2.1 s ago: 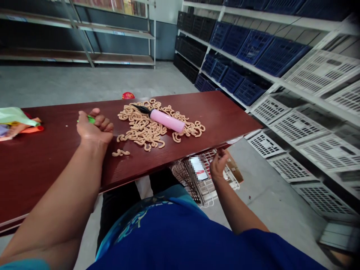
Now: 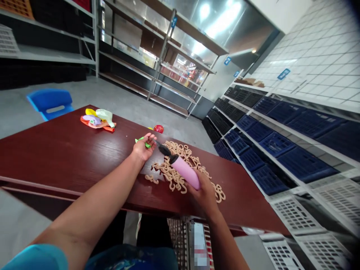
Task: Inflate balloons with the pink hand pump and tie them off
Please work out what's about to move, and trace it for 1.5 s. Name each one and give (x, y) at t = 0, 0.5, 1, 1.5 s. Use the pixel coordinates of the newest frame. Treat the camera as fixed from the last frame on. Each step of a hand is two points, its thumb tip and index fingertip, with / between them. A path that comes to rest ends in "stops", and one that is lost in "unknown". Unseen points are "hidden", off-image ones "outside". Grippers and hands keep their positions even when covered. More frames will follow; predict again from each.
pink hand pump: (183, 170) (179, 172) (176, 169) (171, 165)
right hand: (191, 183)/(195, 169) (188, 185)/(190, 172) (184, 183)/(187, 170) (179, 178)/(181, 164)

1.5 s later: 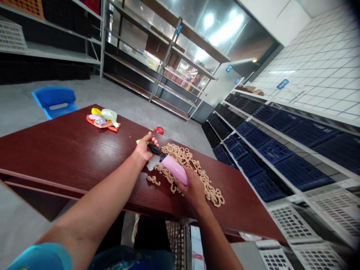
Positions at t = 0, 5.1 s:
pink hand pump: (173, 167) (154, 143)
right hand: (180, 180)/(183, 167) (162, 158)/(166, 151)

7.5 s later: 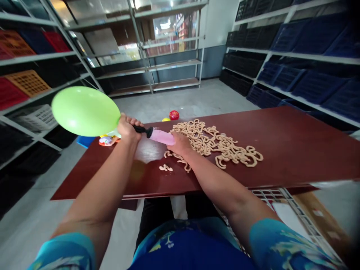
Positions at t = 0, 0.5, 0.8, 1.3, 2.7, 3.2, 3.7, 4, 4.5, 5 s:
green balloon: (86, 111) outside (62, 98) (38, 87) hidden (99, 105) (86, 103) (78, 102) outside (80, 113)
left hand: (123, 111)/(126, 122) (75, 93)/(75, 105) (110, 102)/(113, 113) (100, 94)/(101, 107) unknown

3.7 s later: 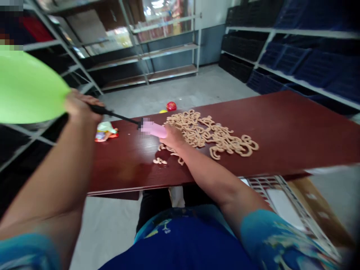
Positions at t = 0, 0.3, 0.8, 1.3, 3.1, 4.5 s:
green balloon: (62, 97) (53, 96) outside (59, 108) (86, 105) (43, 131)
pink hand pump: (151, 128) (140, 128) (137, 127) (139, 131) (154, 129) (127, 139)
right hand: (161, 137)/(163, 128) (160, 137)/(162, 127) (162, 136)/(161, 130) (162, 137)/(162, 129) (161, 137)/(163, 129) (152, 142)/(145, 126)

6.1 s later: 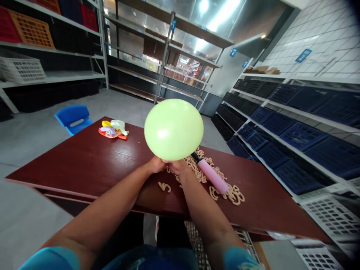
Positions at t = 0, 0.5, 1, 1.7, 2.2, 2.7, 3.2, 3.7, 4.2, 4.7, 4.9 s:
green balloon: (174, 130) (198, 129) (174, 128) (181, 133) (180, 132) (183, 132) (184, 127) (179, 129) (187, 126) (175, 123) (172, 128)
small curved beige clip: hidden hidden (172, 168) hidden hidden hidden hidden hidden hidden hidden (166, 152)
left hand: (170, 158)/(164, 156) (172, 152)/(171, 157) (163, 144)/(160, 148) (169, 150)/(170, 153) (173, 152)/(169, 155) unknown
right hand: (163, 158)/(160, 152) (173, 147)/(170, 146) (171, 169)/(174, 165) (175, 157)/(174, 158) (173, 153)/(172, 152) (175, 144)/(173, 146) (169, 143)/(165, 141) (167, 148)/(160, 150) (170, 149)/(165, 148) (171, 152)/(170, 154) (169, 155)/(167, 155)

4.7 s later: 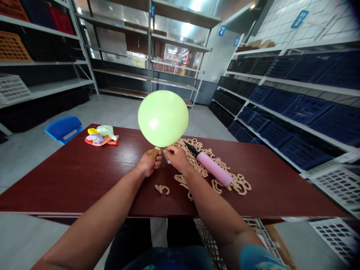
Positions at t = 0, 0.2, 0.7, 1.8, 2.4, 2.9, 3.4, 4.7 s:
green balloon: (163, 119) (161, 124) (163, 129) (151, 123) (156, 128) (162, 127) (159, 128) (148, 128)
right hand: (164, 151)/(164, 153) (162, 154)/(160, 155) (162, 153)/(163, 152) (165, 151)/(164, 153) (163, 152)/(163, 152) (163, 151)/(163, 154) (163, 151)/(164, 153) (171, 145)/(171, 148)

